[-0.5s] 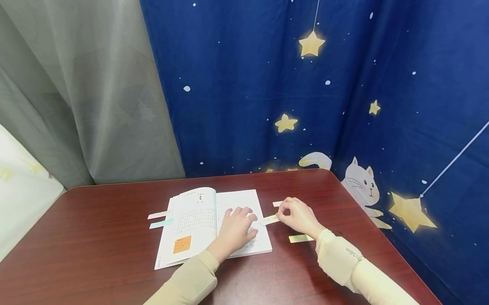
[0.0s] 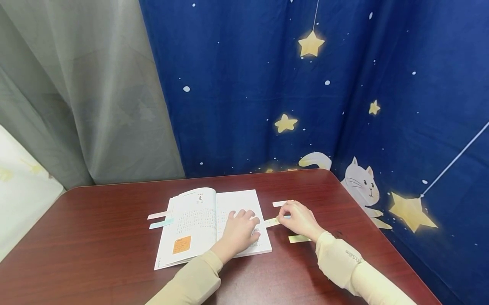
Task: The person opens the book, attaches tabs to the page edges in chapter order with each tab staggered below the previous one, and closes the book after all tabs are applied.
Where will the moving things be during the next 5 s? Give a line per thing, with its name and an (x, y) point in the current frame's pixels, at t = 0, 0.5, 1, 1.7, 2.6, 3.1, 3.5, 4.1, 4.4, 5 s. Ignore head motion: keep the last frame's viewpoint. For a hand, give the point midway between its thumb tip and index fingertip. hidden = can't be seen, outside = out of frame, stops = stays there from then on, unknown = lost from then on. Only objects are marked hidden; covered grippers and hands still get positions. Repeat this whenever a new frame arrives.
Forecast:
left hand: (254, 228) (256, 230) (258, 235) (260, 240) (261, 239) (260, 239) (260, 238) (259, 241) (257, 242) (246, 236)

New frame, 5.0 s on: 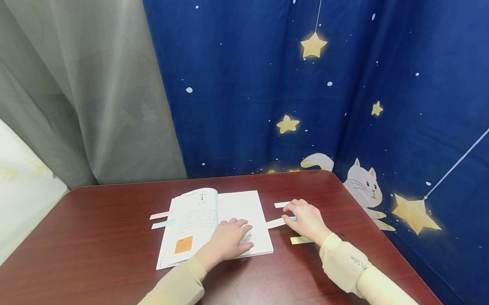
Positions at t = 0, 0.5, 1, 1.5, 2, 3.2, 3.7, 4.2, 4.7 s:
green-covered paperback book: (216, 228) (216, 228) (216, 228) (216, 228) (218, 226) (237, 221) (240, 217) (242, 221) (242, 222)
left hand: (247, 236) (206, 243) (187, 256) (172, 256) (169, 246) (219, 234) (227, 251) (230, 250) (225, 235)
right hand: (280, 215) (269, 214) (255, 231) (253, 242) (255, 247) (250, 230) (258, 233) (266, 226) (254, 221)

